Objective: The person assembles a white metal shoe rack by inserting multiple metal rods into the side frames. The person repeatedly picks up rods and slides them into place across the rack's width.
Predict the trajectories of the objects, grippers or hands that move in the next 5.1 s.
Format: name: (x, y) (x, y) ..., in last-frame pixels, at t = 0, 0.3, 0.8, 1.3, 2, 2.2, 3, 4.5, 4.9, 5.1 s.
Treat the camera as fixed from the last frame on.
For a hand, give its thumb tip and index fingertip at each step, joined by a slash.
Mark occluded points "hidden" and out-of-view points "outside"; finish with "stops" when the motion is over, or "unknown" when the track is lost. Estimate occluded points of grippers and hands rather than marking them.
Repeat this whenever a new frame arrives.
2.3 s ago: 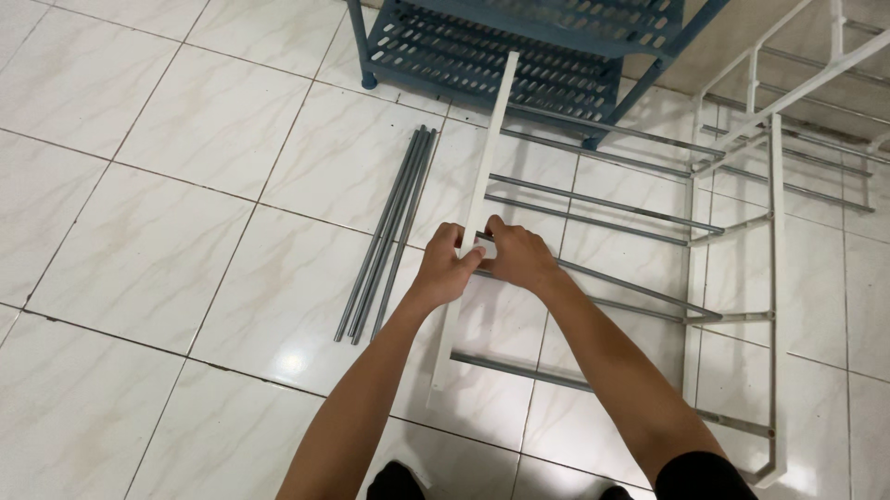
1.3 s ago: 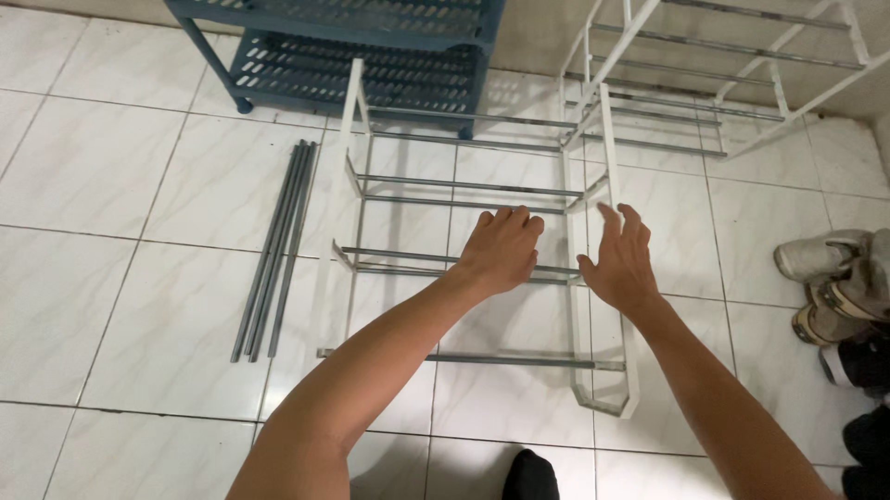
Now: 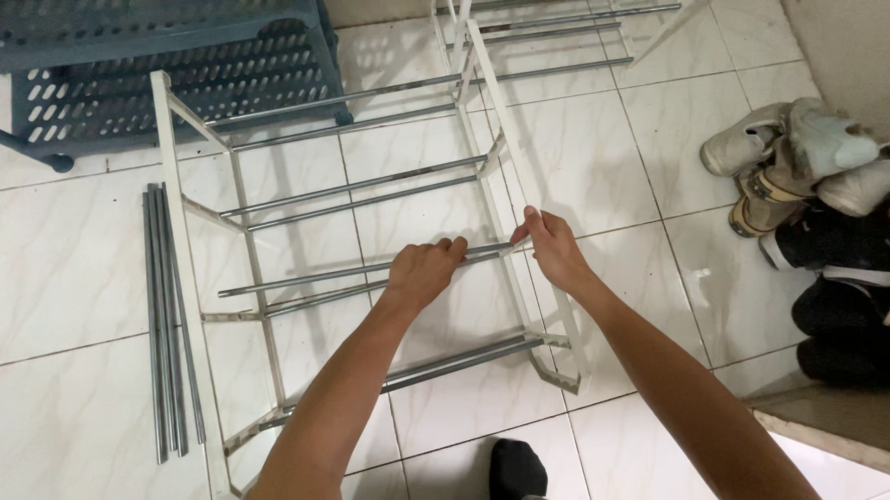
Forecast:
gray metal rod: (366, 271) (317, 286) (305, 270) (346, 169) (159, 227) (121, 246) (116, 314) hidden hidden hidden
gray metal rod: (403, 379) (403, 379) (403, 379) (403, 379) (403, 379) (403, 379) (403, 379) (403, 379) (403, 379) (381, 373)
left hand: (458, 258)/(448, 255) (415, 258)/(399, 262) (398, 253)/(382, 253) (313, 191)/(317, 174) (160, 286)/(154, 266) (140, 307)/(122, 285) (129, 364)/(125, 347) (215, 317)/(191, 293) (205, 317)/(176, 283) (203, 316)/(175, 284)
right hand: (531, 207)/(520, 243) (531, 210)/(521, 243) (500, 239)/(504, 193) (343, 283)/(343, 280) (157, 262)/(156, 271) (135, 283)/(136, 292) (189, 279)/(214, 283) (282, 307)/(274, 299) (282, 376)/(290, 372) (268, 390)/(278, 383)

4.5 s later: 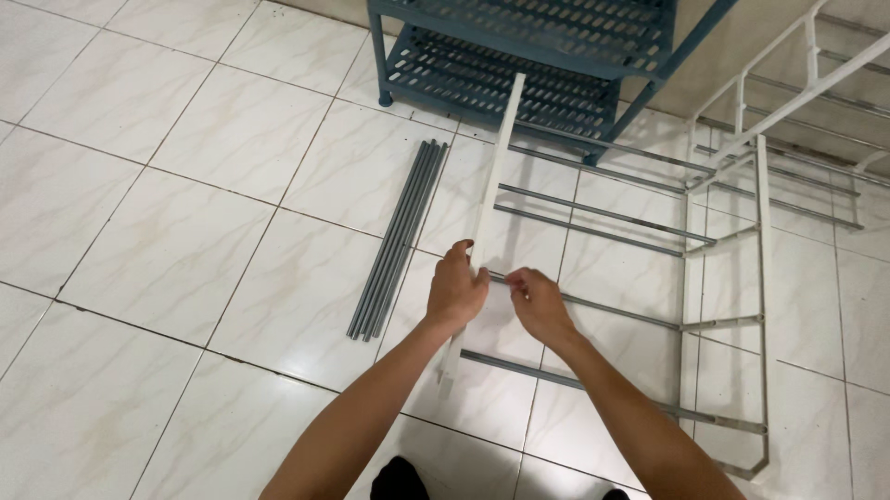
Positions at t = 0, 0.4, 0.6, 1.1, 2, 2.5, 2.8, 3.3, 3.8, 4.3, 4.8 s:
white shoe rack frame: (612, 264) (606, 269) (606, 269) (605, 259) (609, 270) (621, 280) (615, 274) stops
left hand: (484, 269)/(469, 243) (473, 265)/(465, 231) (472, 264)/(464, 231) (457, 251)/(456, 243) (444, 313)/(436, 333) (451, 321)/(445, 324) (456, 322)/(453, 329) (459, 318)/(450, 329) (460, 317)/(456, 322) stops
right hand: (515, 288)/(509, 279) (494, 341)/(493, 342) (480, 346)/(481, 345) (461, 354)/(462, 342) (479, 363)/(474, 340) (474, 362)/(470, 341) (460, 343)/(461, 339) (464, 333)/(463, 333) (465, 340)/(471, 338) (464, 338)/(466, 332) (458, 335)/(465, 333)

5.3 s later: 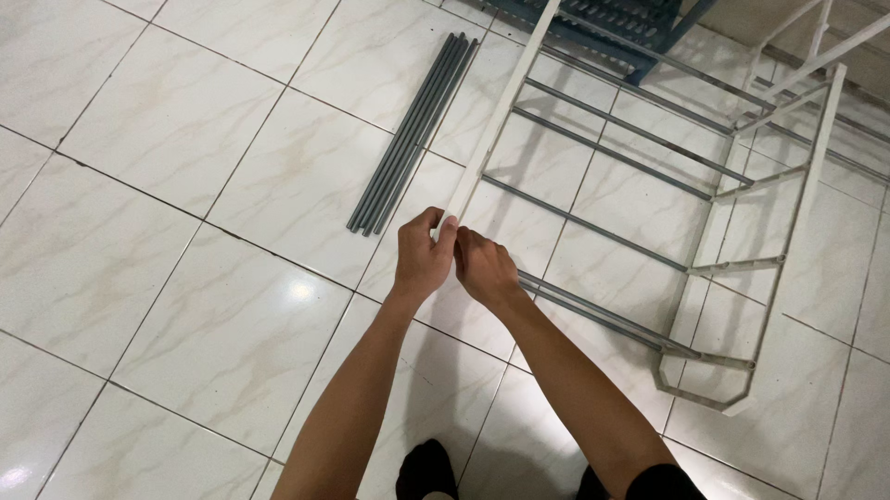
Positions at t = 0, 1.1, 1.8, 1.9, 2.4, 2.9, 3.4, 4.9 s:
white shoe rack frame: (626, 187) (626, 190) (638, 197) (636, 195) (614, 189) (654, 208) (654, 208) (614, 201)
gray metal rod: (570, 294) (573, 297) (592, 290) (599, 270) (584, 280) (605, 322) (575, 325) (550, 302)
left hand: (453, 216)/(449, 232) (452, 216)/(448, 231) (448, 220)/(451, 233) (447, 221)/(450, 237) (452, 221)/(445, 240) (528, 237)/(535, 200) (696, 296)/(713, 269) (662, 359)/(643, 342)
right hand: (459, 249)/(463, 246) (458, 248)/(460, 247) (474, 224)/(487, 225) (491, 196)/(505, 201) (508, 234)/(514, 225) (588, 306)/(590, 290) (709, 326)/(729, 291) (729, 345)/(706, 378)

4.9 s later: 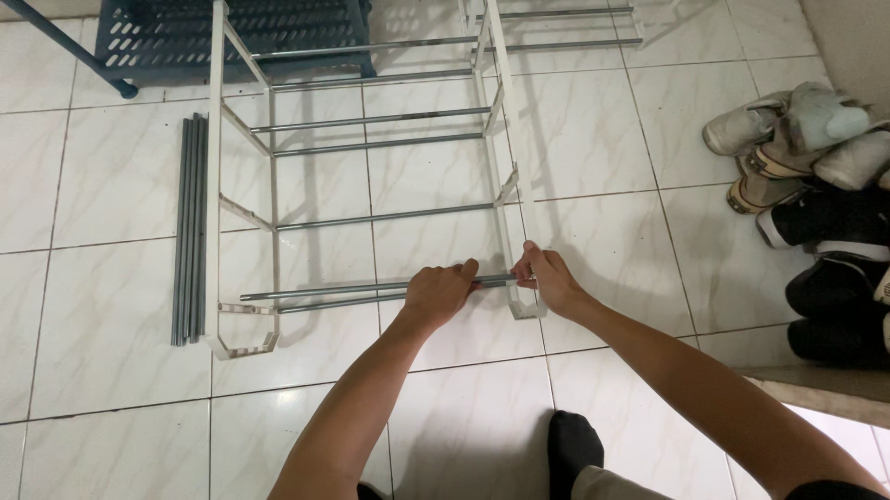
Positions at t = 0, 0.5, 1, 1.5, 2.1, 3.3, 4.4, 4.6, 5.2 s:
white shoe rack frame: (375, 174) (376, 172) (369, 176) (369, 176) (369, 176) (372, 158) (376, 205) (383, 233) (398, 233)
gray metal rod: (378, 287) (336, 290) (421, 158) (347, 188) (180, 180) (205, 229) (202, 248) stops
left hand: (482, 283)/(464, 277) (429, 273)/(409, 275) (427, 149)/(437, 137) (333, 195)/(326, 172) (179, 238)/(163, 218) (208, 263)/(199, 251) (233, 298)/(207, 251) (236, 328)/(214, 289) (357, 265)/(342, 230)
right hand: (529, 240)/(530, 276) (538, 247)/(531, 260) (437, 267)/(439, 245) (354, 242)/(348, 243) (198, 226)/(208, 212) (207, 229)/(210, 177) (328, 224)/(332, 185) (363, 232)/(360, 190) (499, 194)/(520, 136)

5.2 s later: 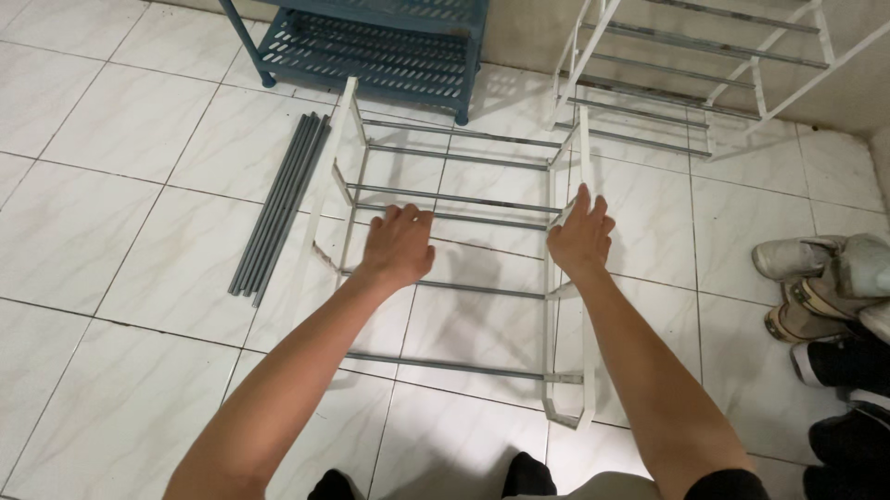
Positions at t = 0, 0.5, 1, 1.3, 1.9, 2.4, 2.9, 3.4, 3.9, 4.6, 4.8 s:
white shoe rack frame: (456, 247) (448, 257) (454, 286) (457, 284) (447, 291) stops
gray metal rod: (453, 197) (453, 197) (461, 239) (462, 246) stops
left hand: (427, 249)/(424, 219) (477, 249)/(477, 233) (514, 258)/(520, 243) (523, 262)/(525, 254) (532, 262)/(520, 252) (536, 257)/(520, 250) (536, 259)/(521, 257) (544, 256)/(524, 262) (539, 263)/(540, 255) (554, 259)/(538, 257) (549, 261)/(536, 257)
right hand: (556, 230)/(585, 187) (586, 244)/(597, 208) (590, 279)/(613, 241) (612, 233)/(586, 245) (578, 270)/(581, 260) stops

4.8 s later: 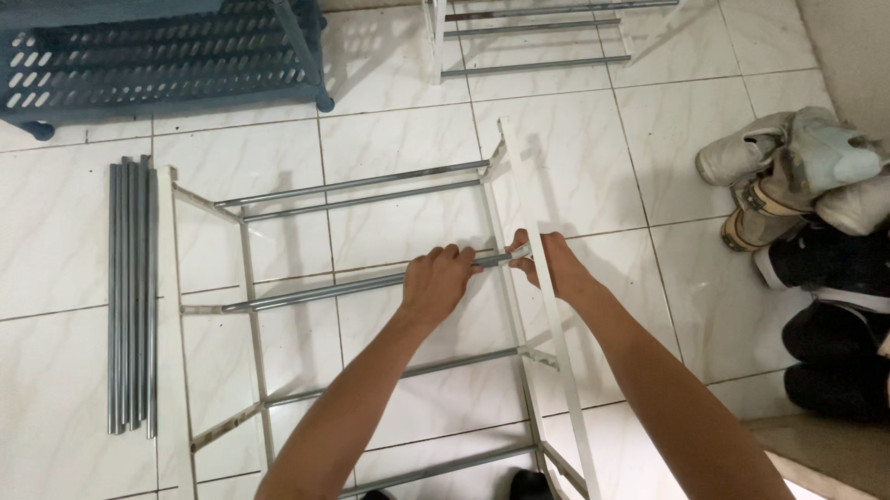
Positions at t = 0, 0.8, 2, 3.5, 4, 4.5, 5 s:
white shoe rack frame: (378, 319) (377, 319) (376, 323) (364, 350) (365, 343) (373, 349) (376, 347)
gray metal rod: (367, 282) (368, 283) (367, 276) (357, 288) (371, 270) (372, 272) (383, 271)
left hand: (479, 269)/(463, 267) (478, 263)/(462, 268) (490, 243)/(473, 263) (206, 291)/(181, 261) (189, 286)/(168, 255) (195, 292)/(180, 264) (191, 297)/(176, 267)
right hand: (514, 261)/(516, 254) (513, 263)/(514, 253) (514, 261)/(521, 255) (299, 305)/(286, 285) (245, 299)/(242, 292) (255, 300)/(249, 296) (251, 296)/(255, 296)

